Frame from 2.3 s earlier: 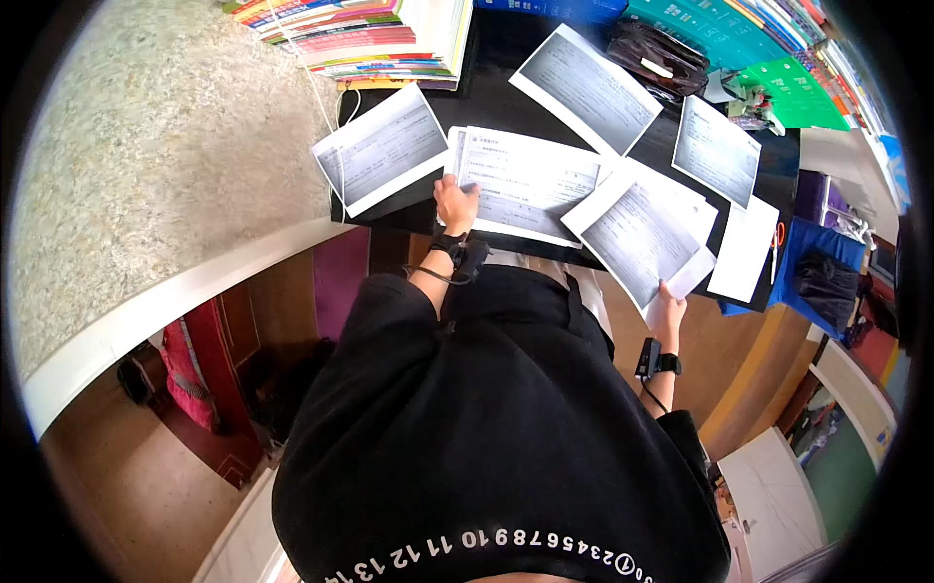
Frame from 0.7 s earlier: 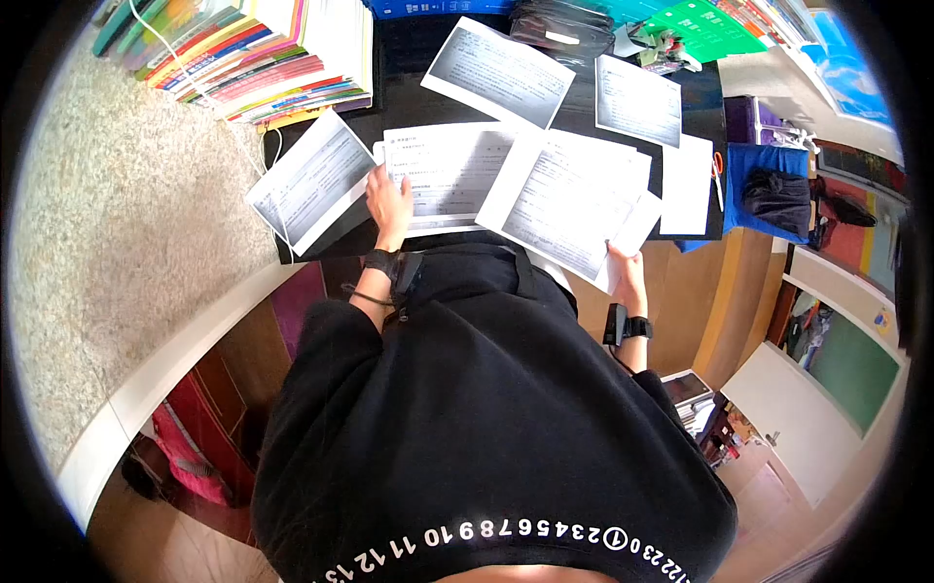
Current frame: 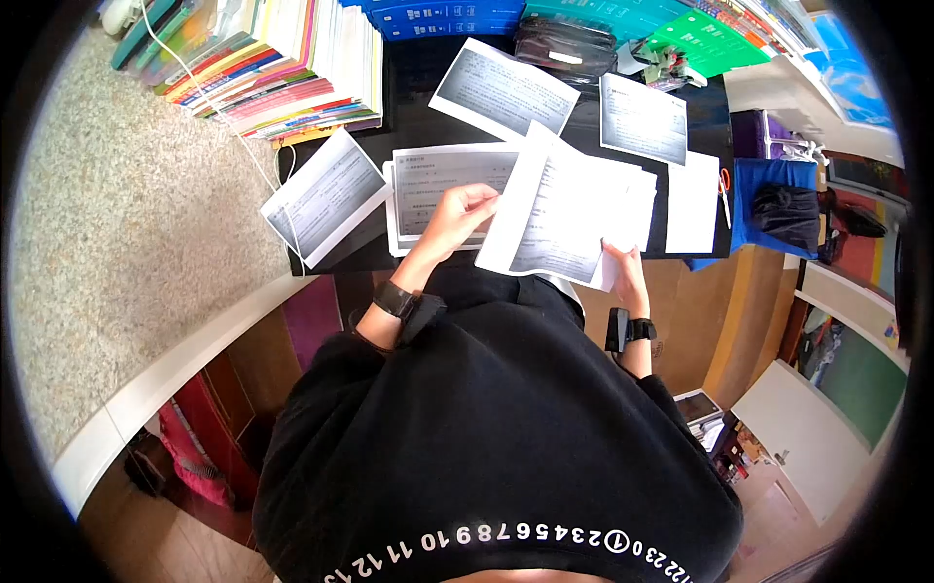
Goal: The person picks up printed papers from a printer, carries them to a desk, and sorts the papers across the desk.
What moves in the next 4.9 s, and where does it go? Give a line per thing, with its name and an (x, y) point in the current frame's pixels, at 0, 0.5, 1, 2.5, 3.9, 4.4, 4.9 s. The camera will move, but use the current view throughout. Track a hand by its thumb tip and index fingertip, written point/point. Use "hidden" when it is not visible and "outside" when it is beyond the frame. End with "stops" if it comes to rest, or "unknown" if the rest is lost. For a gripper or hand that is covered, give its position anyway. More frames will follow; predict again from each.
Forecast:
sheaf of printed papers: (563, 211) (551, 196) (583, 199) (560, 157) (643, 157) (504, 156) (520, 202)
left hand: (499, 201)/(505, 205) (510, 178)/(513, 194) (463, 147)/(467, 158) (387, 134)/(438, 117) (416, 195)/(408, 178) (458, 183)/(455, 168) (427, 210)/(429, 200)
right hand: (605, 243)/(606, 233) (586, 238)/(574, 218) (579, 261)/(573, 243) (585, 234)/(575, 223) (640, 238)/(632, 229) (571, 238)/(560, 226) (580, 239)/(586, 226)

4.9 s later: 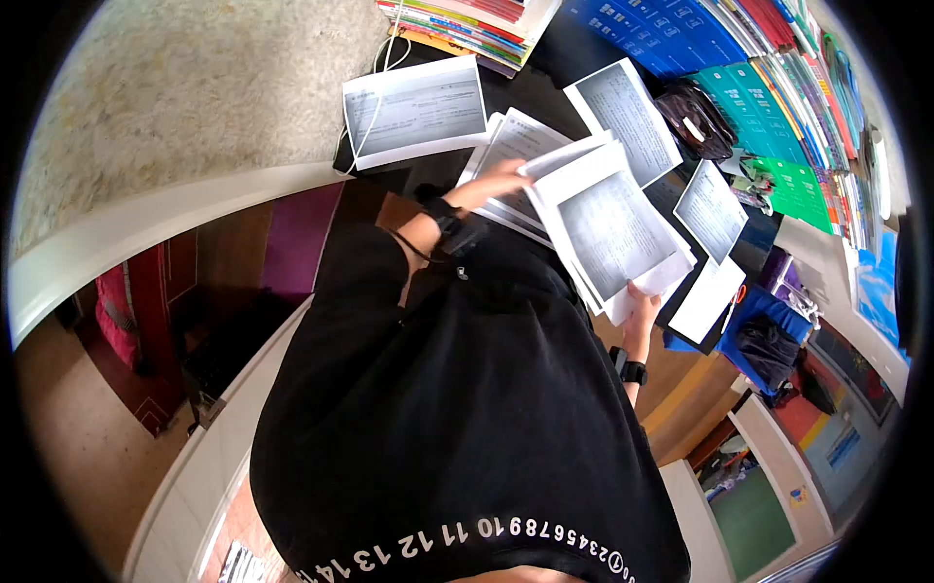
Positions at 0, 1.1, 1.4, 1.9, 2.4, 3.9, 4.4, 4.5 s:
sheaf of printed papers: (610, 226) (654, 219) (693, 237) (600, 229) (588, 241) (569, 212) (607, 256) (609, 254)
printed sheet with grey scan: (416, 111) (447, 112) (537, 116) hidden hidden hidden hidden hidden
printed worksheet with heading: (518, 157) (518, 157) (518, 157) (518, 157) (596, 169) hidden hidden hidden
left hand: (533, 185)/(534, 176) (386, 127)/(376, 116) (475, 127)/(472, 111) (550, 197)/(561, 186) (515, 170)/(510, 155) (538, 199)/(535, 187) (559, 234)/(562, 235) (560, 233)/(563, 234)
right hand: (634, 282)/(640, 275) (676, 294)/(675, 285) (679, 311)/(675, 302) (621, 280)/(622, 272) (616, 286)/(631, 283) (606, 244)/(614, 233) (644, 254)/(647, 244) (641, 255)/(649, 238)

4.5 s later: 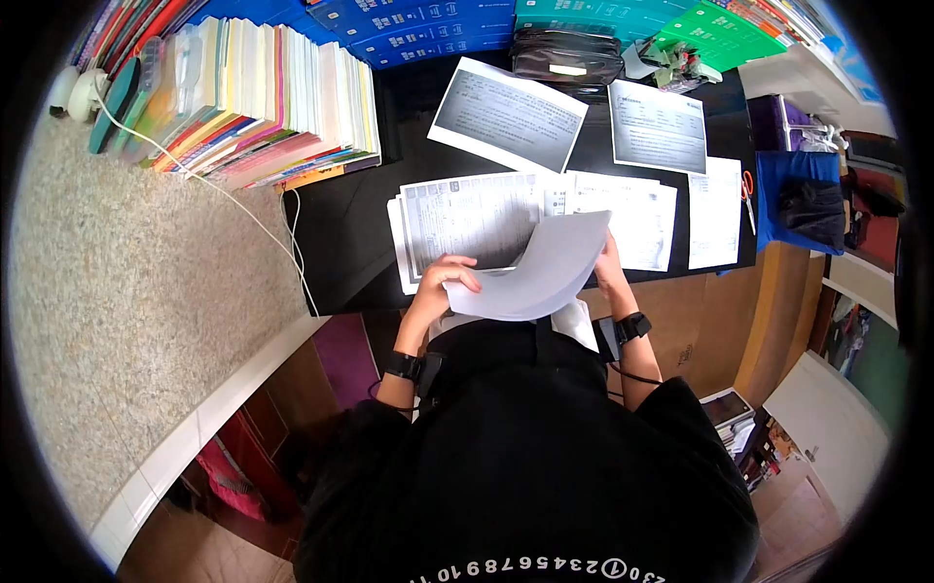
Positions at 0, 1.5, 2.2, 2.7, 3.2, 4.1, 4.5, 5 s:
sheaf of printed papers: (537, 274) (494, 256) (603, 238) (640, 214) (682, 205) (726, 233) (714, 216) (709, 204)
printed sheet with dense text: (470, 219) (470, 219) (470, 219) (453, 240) (450, 248) (522, 198) (498, 199) (485, 208)
left hand: (471, 290)/(473, 290) (445, 271)/(446, 266) (480, 261)/(475, 256) (430, 273)/(407, 273) (407, 283)/(407, 271) (445, 242)/(436, 243) (456, 230)/(442, 245) (459, 226)/(441, 239)
right hand: (578, 247)/(580, 223) (561, 252)/(561, 249) (649, 270)/(647, 265) (665, 263)/(657, 267) (683, 249)/(678, 242) (715, 282)/(712, 266) (707, 270)/(705, 256) (703, 263)/(700, 249)

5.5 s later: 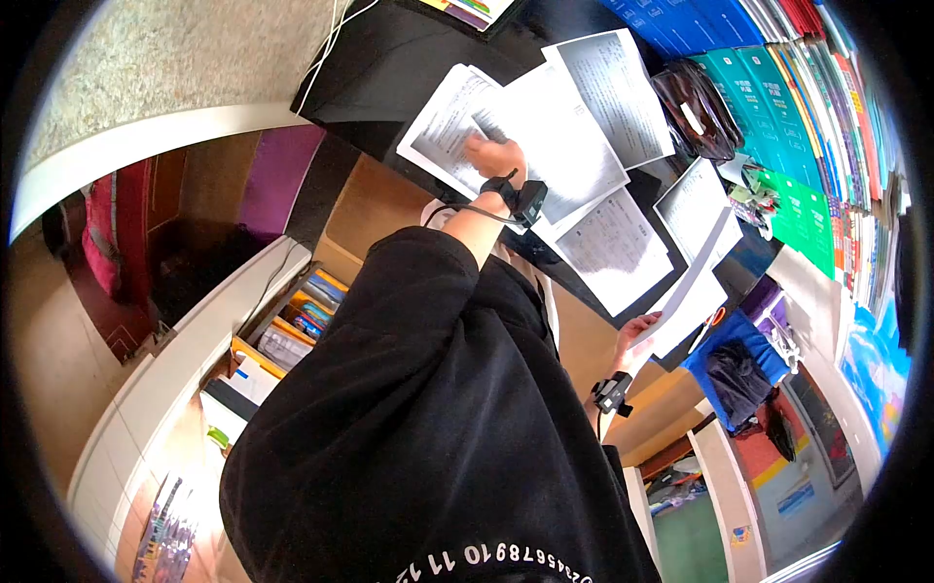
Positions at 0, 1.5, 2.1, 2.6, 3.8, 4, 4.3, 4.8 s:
sheaf of printed papers: (692, 277) (756, 322) (750, 302) (738, 267) (585, 213) (599, 217) (634, 254) (608, 254)
printed sheet with dense text: (555, 146) (676, 242) (591, 177) (572, 112) hidden hidden hidden hidden
left hand: (501, 141)/(481, 136) (616, 169)/(633, 134) (535, 82)/(543, 61) (521, 51)/(530, 32) (560, 194)/(557, 170) (566, 225)/(562, 207) (585, 253)/(592, 242) (569, 256)/(568, 237)
right hand: (659, 323)/(660, 312) (699, 339)/(699, 332) (687, 332)/(684, 322) (671, 312)/(669, 302) (608, 280)/(614, 269) (611, 286)/(615, 272) (647, 273)/(651, 253) (630, 236)/(626, 225)

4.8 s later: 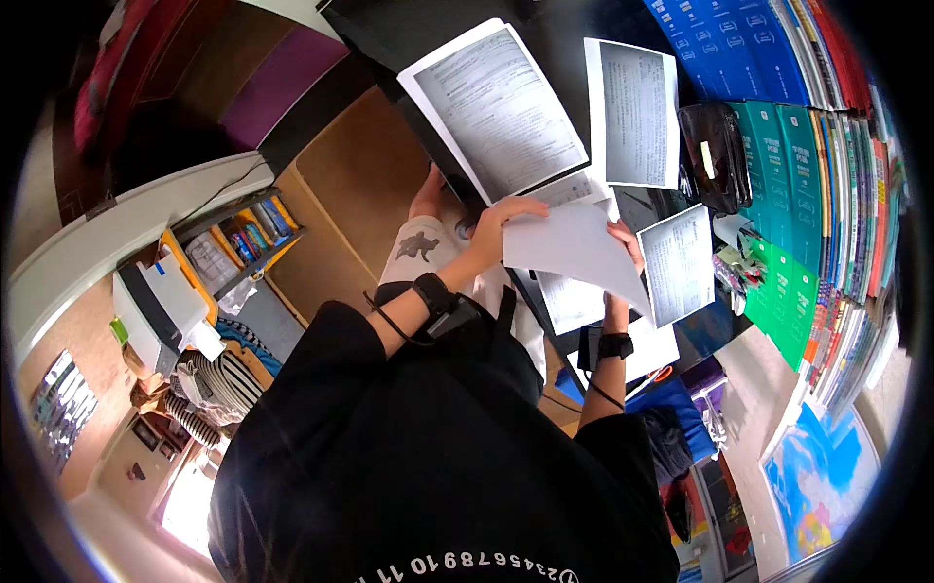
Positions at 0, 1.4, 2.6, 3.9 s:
sheaf of printed papers: (581, 251) (454, 133) (608, 326) (524, 241)
left hand: (538, 235)/(544, 214) (404, 164)/(416, 163) (570, 299)/(579, 292) (493, 246)/(495, 220)
right hand: (610, 242)/(609, 230) (603, 157)/(601, 152) (616, 323)/(627, 310) (557, 281)/(561, 266)

